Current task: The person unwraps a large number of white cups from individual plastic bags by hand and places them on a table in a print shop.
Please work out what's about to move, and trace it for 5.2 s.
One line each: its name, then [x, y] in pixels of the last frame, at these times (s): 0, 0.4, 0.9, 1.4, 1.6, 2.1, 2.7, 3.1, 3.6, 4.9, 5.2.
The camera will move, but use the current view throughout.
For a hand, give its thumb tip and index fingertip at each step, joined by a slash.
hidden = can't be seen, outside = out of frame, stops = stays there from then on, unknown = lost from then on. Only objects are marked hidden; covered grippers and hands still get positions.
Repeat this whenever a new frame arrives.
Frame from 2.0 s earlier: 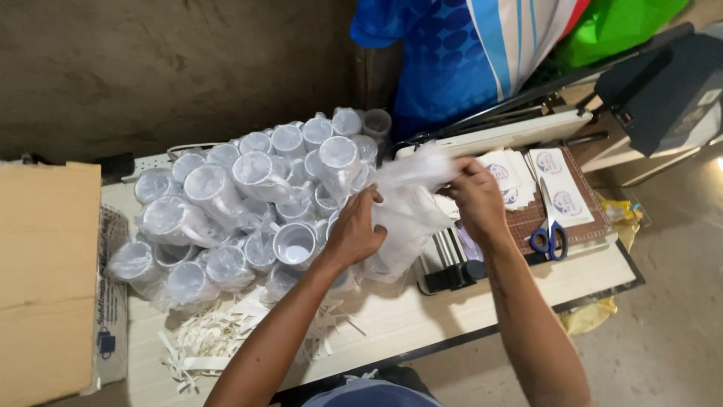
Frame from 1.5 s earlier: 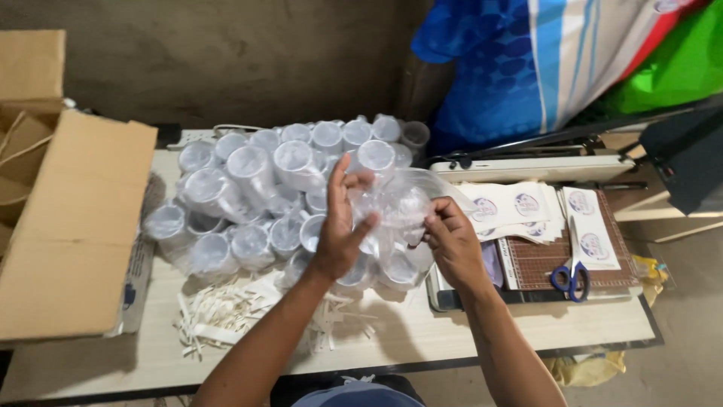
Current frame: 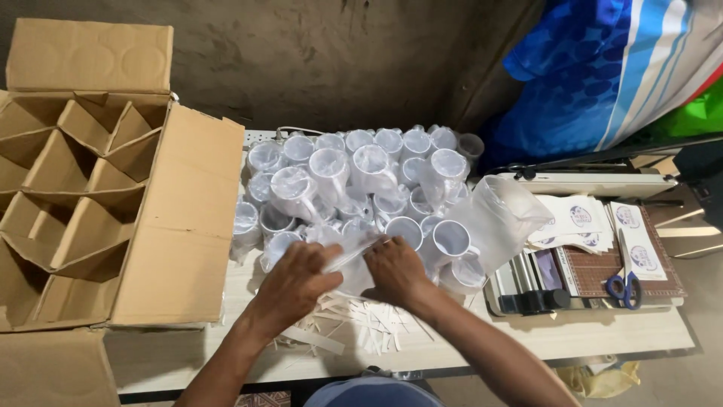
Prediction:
white mug: [403, 235] [397, 235] [409, 211] [369, 228] [367, 228] [392, 217] [385, 250] [384, 256] [373, 248] [364, 274] [356, 213]
clear plastic bag: [352, 256] [333, 244] [346, 242] [350, 221] [372, 215] [394, 234] [406, 256] [403, 261] [377, 250] [361, 276] [353, 220]
left hand: [327, 269]/[333, 266] [296, 260]/[305, 217] [312, 254]/[317, 207] [372, 269]/[389, 246] [379, 272]/[395, 259] [396, 314]/[412, 306] [366, 242]/[358, 200] [352, 225]/[361, 221] [338, 229]/[355, 220] [340, 251]/[369, 261] [330, 202]/[353, 208]
right hand: [362, 299]/[370, 246] [391, 248]/[394, 196] [410, 233]/[445, 196] [361, 280]/[372, 256] [363, 258]/[390, 227] [413, 247]/[384, 216] [384, 286]/[413, 232] [383, 284]/[404, 235] [368, 269]/[388, 221] [359, 264]/[369, 260] [350, 221]/[361, 208]

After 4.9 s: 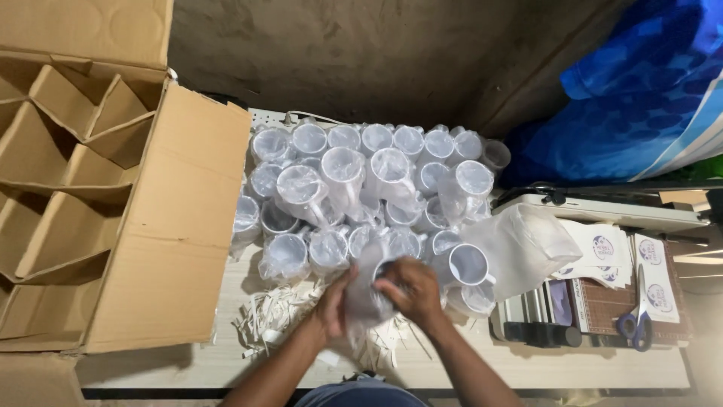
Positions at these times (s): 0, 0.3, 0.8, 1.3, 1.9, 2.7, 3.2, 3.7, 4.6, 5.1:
white mug: [375, 289] [373, 223] [392, 218] [386, 215] [393, 217] stops
white mug: [467, 267] [467, 267] [467, 267] [467, 267] [467, 267] [467, 267] [467, 267] [515, 243] [456, 239] [483, 229]
clear plastic bag: [371, 289] [369, 229] [386, 226] [382, 219] [393, 220] stops
clear plastic bag: [523, 248] [523, 248] [523, 248] [523, 248] [521, 245] [517, 277] [480, 192] [452, 239] [436, 220] [482, 247]
left hand: [353, 265]/[381, 275] [348, 210]/[370, 215] [356, 220]/[358, 209] [365, 247]/[364, 234] [371, 270]/[373, 259] [518, 320]/[528, 299] [465, 207]/[491, 176] [444, 247]/[470, 208] [487, 304]/[523, 287] [529, 345]/[555, 338]
right hand: [374, 284]/[384, 279] [369, 237]/[383, 223] [382, 244]/[394, 189] [381, 245]/[382, 192] [557, 264]/[551, 256] [504, 315]/[499, 302] [550, 297]/[550, 290] [503, 257]/[535, 228] [456, 285]/[471, 262] [487, 267]/[477, 236]

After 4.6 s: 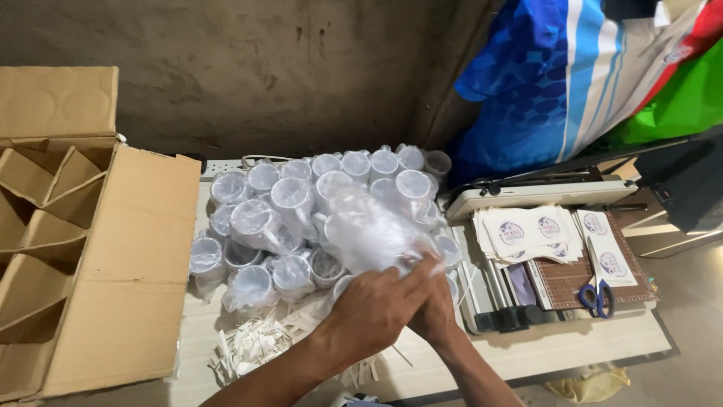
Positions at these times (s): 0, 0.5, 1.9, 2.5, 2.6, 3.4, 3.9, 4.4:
white mug: [390, 243] [412, 229] [363, 285] [364, 282] [369, 296] [381, 257] [416, 229] [386, 228]
clear plastic bag: [373, 230] [418, 240] [377, 277] [369, 277] [363, 288] [379, 257] [410, 233] [386, 232]
left hand: [402, 289]/[430, 268] [446, 320]/[461, 306] [335, 253]/[368, 254] [333, 262]/[366, 260] [341, 270]/[376, 270] [345, 248]/[363, 244] [370, 236]/[372, 221] [353, 295]/[361, 291]
right hand: [396, 285]/[408, 261] [418, 262]/[412, 237] [402, 265]/[425, 216] [372, 314]/[381, 245] [369, 293]/[372, 261] [385, 257]/[395, 225] [403, 228]/[417, 202] [367, 248]/[374, 214]

